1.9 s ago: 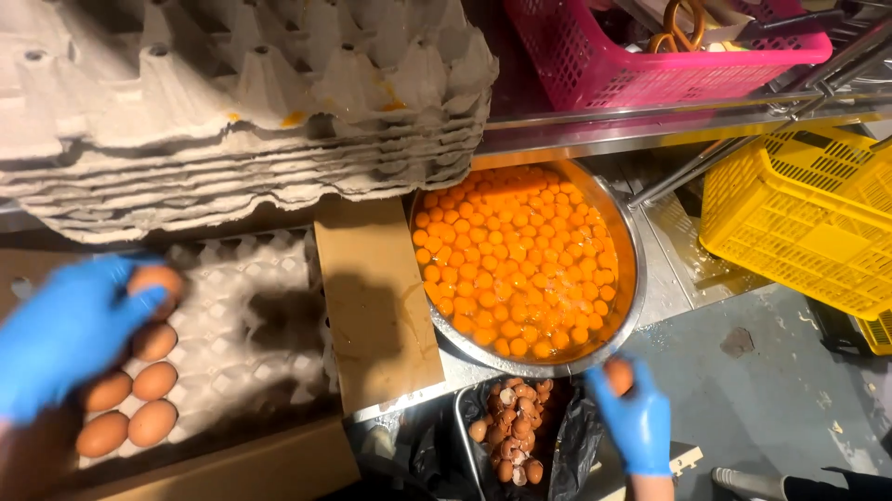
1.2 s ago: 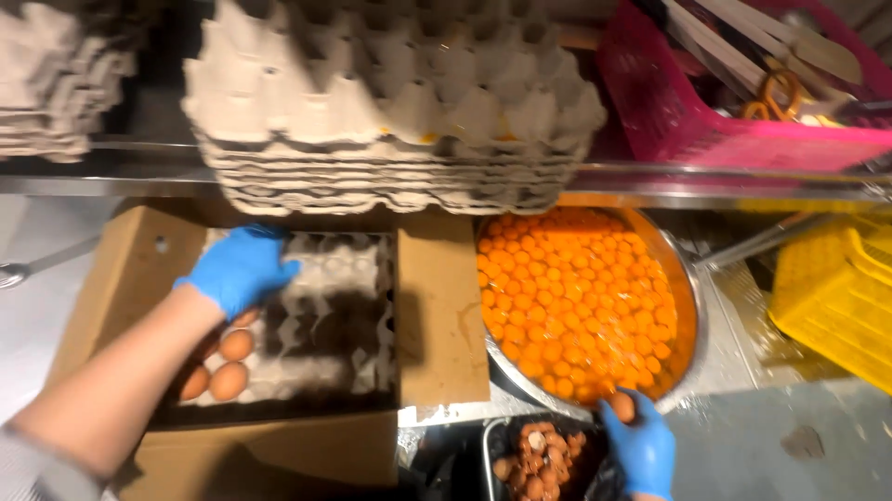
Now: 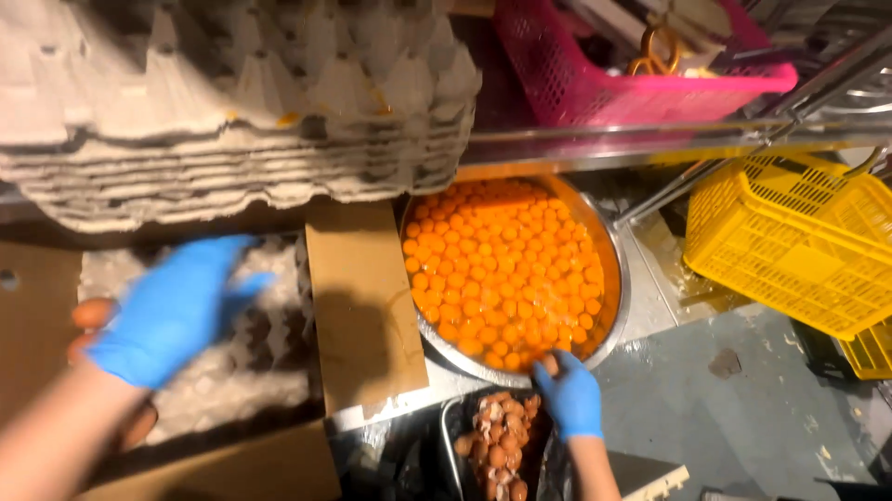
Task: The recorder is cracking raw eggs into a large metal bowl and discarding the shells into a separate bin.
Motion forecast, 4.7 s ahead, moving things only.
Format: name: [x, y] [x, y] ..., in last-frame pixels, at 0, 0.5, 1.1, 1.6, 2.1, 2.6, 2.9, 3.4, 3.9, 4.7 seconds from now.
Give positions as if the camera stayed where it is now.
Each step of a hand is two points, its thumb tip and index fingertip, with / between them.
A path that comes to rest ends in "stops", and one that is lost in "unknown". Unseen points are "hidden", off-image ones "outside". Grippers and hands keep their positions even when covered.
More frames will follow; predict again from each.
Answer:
brown egg: [548, 365] [603, 324] hidden hidden hidden hidden hidden hidden hidden hidden
brown egg: [95, 313] [319, 331] [501, 346] [533, 320] hidden hidden hidden hidden hidden hidden
brown egg: [145, 324] [145, 324] [145, 324] [240, 338] [346, 354] [567, 354] [561, 307] hidden hidden hidden
brown egg: [81, 348] [81, 348] [81, 348] [81, 348] [81, 348] [184, 351] [244, 352] [342, 355] [551, 345] hidden
brown egg: [132, 367] [132, 367] [132, 367] [132, 367] [132, 367] [132, 367] [132, 367] [132, 367] [214, 372] [331, 381]
left hand: [264, 292]/[247, 268] [126, 273]/[120, 286] [424, 363]/[421, 302] [165, 322]/[161, 324] [331, 385]/[353, 314] [169, 321]/[153, 316] [130, 322]/[128, 322] [342, 383]/[354, 335] [178, 336]/[171, 325] [306, 403]/[340, 351]
right hand: [536, 360]/[552, 346] [589, 317]/[601, 315] [491, 351]/[508, 324] [528, 314]/[546, 312] [521, 392]/[554, 342] [547, 353]/[567, 337] [546, 306]/[569, 299] [478, 389]/[504, 326] [531, 341]/[551, 327] [507, 401]/[524, 346]

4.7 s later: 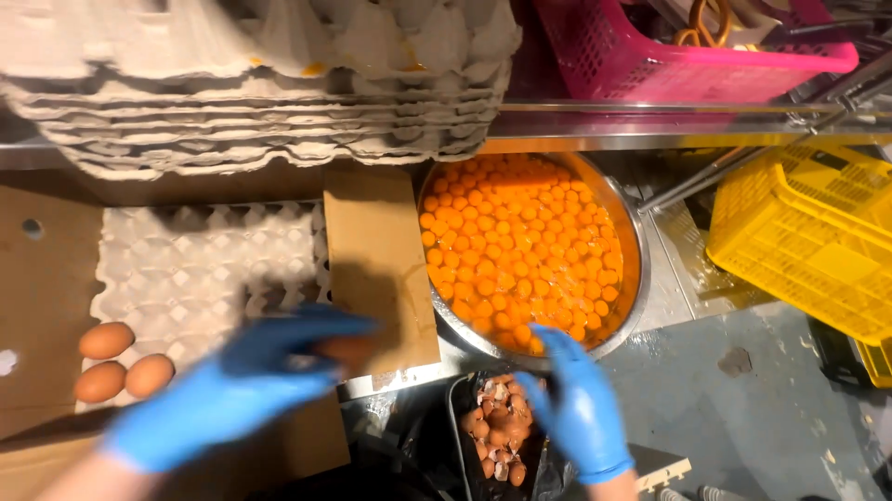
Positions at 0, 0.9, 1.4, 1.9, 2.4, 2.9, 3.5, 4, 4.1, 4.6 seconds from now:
brown egg: [346, 351] [599, 316] hidden hidden hidden hidden hidden hidden hidden hidden
brown egg: [149, 374] [162, 355] [166, 357] [451, 314] [559, 297] [557, 394] hidden hidden hidden hidden
brown egg: [106, 340] [106, 340] [106, 340] [106, 340] [149, 313] [177, 296] [565, 333] [565, 277] [589, 293] hidden
brown egg: [100, 381] [100, 381] [100, 381] [100, 381] [100, 381] hidden hidden [126, 355] [118, 337] [458, 359]
left hand: [319, 372]/[353, 324] [141, 365]/[150, 356] [161, 354]/[177, 341] [366, 345]/[373, 271] [122, 337]/[126, 336] [189, 329]/[191, 292] [163, 349]/[157, 324] [114, 358]/[122, 347] [121, 355]/[132, 324] [441, 374]/[445, 340]
right hand: [515, 384]/[535, 331] [578, 309]/[600, 306] [562, 384]/[590, 353] [461, 318]/[470, 293] [546, 296]/[570, 284] [551, 364]/[581, 324] [550, 331]/[574, 319] [554, 277]/[573, 267] [574, 289]/[594, 274] [455, 363]/[476, 314]

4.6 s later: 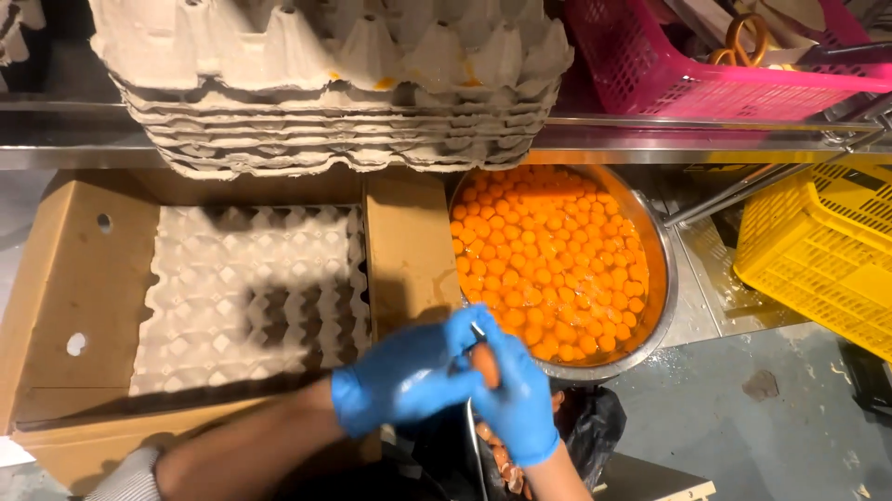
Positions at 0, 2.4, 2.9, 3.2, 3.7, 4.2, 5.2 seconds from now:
grey pulp egg tray: [255, 296] outside outside outside outside hidden hidden
brown egg: hidden hidden hidden hidden hidden [313, 294] [585, 301]
right hand: [476, 369]/[497, 322] [19, 208]/outside outside outside [500, 399]/[504, 388] [507, 385]/[521, 359] [572, 297]/[593, 292]

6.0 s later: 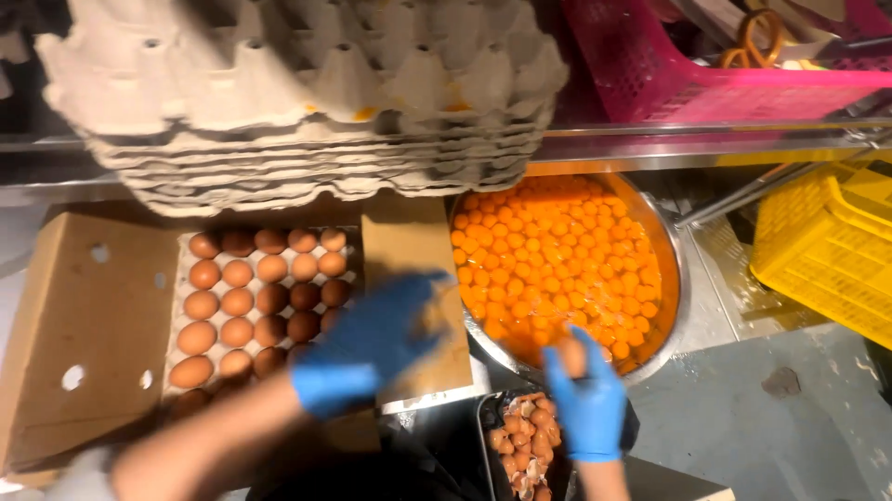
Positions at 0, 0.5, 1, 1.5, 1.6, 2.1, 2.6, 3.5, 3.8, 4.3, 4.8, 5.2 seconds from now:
brown egg: [570, 356] [601, 329] hidden hidden hidden hidden hidden hidden hidden hidden hidden hidden
brown egg: [332, 320] [402, 336] [499, 358] [613, 359] [611, 345] hidden hidden hidden hidden hidden hidden hidden
brown egg: [334, 292] [334, 292] [334, 292] [348, 290] [351, 290] [366, 288] [609, 382] hidden hidden hidden hidden hidden
brown egg: [332, 263] [332, 263] [332, 263] [332, 263] [332, 263] hidden hidden [415, 335] [572, 361] [617, 339] hidden hidden
brown egg: [333, 239] [333, 239] [333, 239] [333, 239] [333, 239] [333, 239] [333, 239] [333, 239] [333, 239] [379, 279] [451, 340] [602, 388]
left hand: [440, 334]/[449, 296] [336, 341]/[355, 317] [485, 378]/[497, 328] [361, 288]/[363, 268] [356, 291]/[359, 278] [368, 319]/[387, 275] [378, 277]/[381, 259] [416, 363]/[422, 297] [434, 321]/[432, 271] [362, 245]/[364, 242] [449, 370]/[455, 317] [357, 325]/[350, 321]
right hand: [545, 361]/[569, 337] [587, 327]/[607, 323] [540, 398]/[586, 349] [591, 355]/[618, 347] [591, 339]/[615, 336] [601, 431]/[635, 380] [594, 372]/[609, 365] [555, 398]/[589, 352] [549, 357]/[571, 339] [602, 334]/[624, 340] [538, 405]/[577, 350] [588, 379]/[608, 366]

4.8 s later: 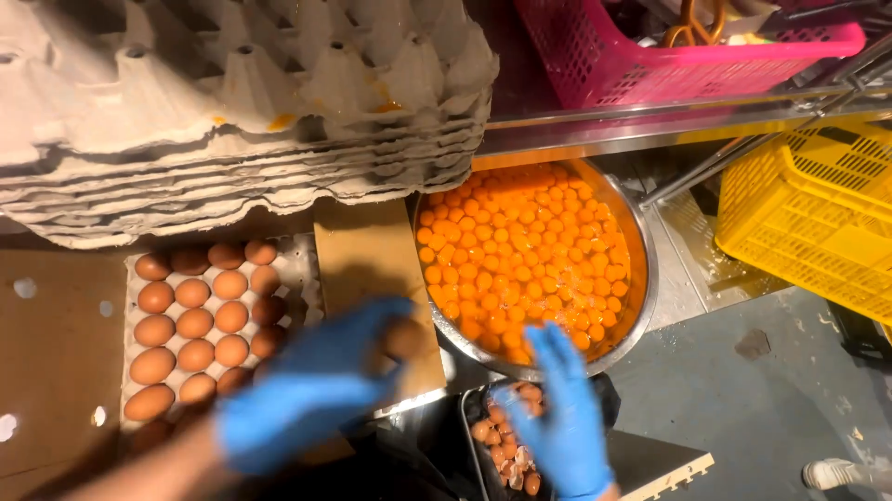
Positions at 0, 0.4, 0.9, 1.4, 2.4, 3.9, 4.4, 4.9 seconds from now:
brown egg: [401, 338] [568, 366] [571, 306] hidden hidden hidden hidden hidden
brown egg: hidden hidden hidden [414, 371] [646, 375] hidden hidden hidden
brown egg: [273, 369] [273, 369] [273, 369] [273, 369] [274, 369] [617, 393] hidden hidden
brown egg: [269, 341] [269, 341] [269, 341] [269, 341] hidden [240, 313] [530, 354] [568, 319]
left hand: [400, 371]/[405, 313] [305, 329]/[298, 325] [274, 376]/[270, 380] [409, 397]/[402, 340] [285, 357]/[279, 371] [250, 334]/[268, 297] [420, 362]/[414, 318] [267, 335]/[268, 308]
right hand: [502, 391]/[536, 333] [554, 358]/[572, 344] [554, 305]/[576, 296] [509, 396]/[545, 341] [612, 357]/[631, 352] [592, 384]/[629, 363] [508, 351]/[524, 329] [556, 316]/[580, 309]

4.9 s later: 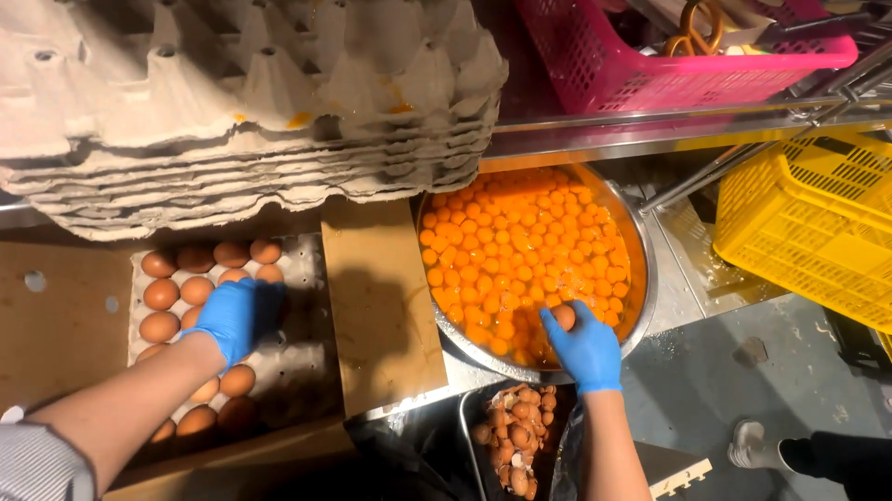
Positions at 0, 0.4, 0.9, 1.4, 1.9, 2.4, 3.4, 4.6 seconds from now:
brown egg: [562, 317] [578, 412] hidden hidden hidden hidden hidden hidden
brown egg: [270, 303] [272, 298] [538, 347] [563, 306] hidden hidden hidden hidden
brown egg: [269, 276] hidden hidden hidden [443, 360] [569, 347] hidden hidden
brown egg: [265, 250] [265, 250] [265, 250] [265, 250] [265, 250] [265, 250] [459, 375] [583, 389]
brown egg: [225, 313] [225, 313] [225, 313] [225, 313] [225, 313] [225, 313] [225, 313] [253, 339]
left hand: [266, 335]/[267, 308] [257, 332]/[282, 285] [347, 290]/[343, 268] [247, 267]/[248, 256] [435, 377]/[427, 345] [264, 269]/[251, 253] [448, 395]/[446, 351] [265, 373]/[270, 323]
right hand: [550, 315]/[573, 308] [566, 405]/[594, 356] [529, 344]/[542, 330] [546, 304]/[568, 299] [465, 394]/[493, 331] [548, 345]/[572, 334] [455, 378]/[471, 330] [567, 382]/[596, 362]

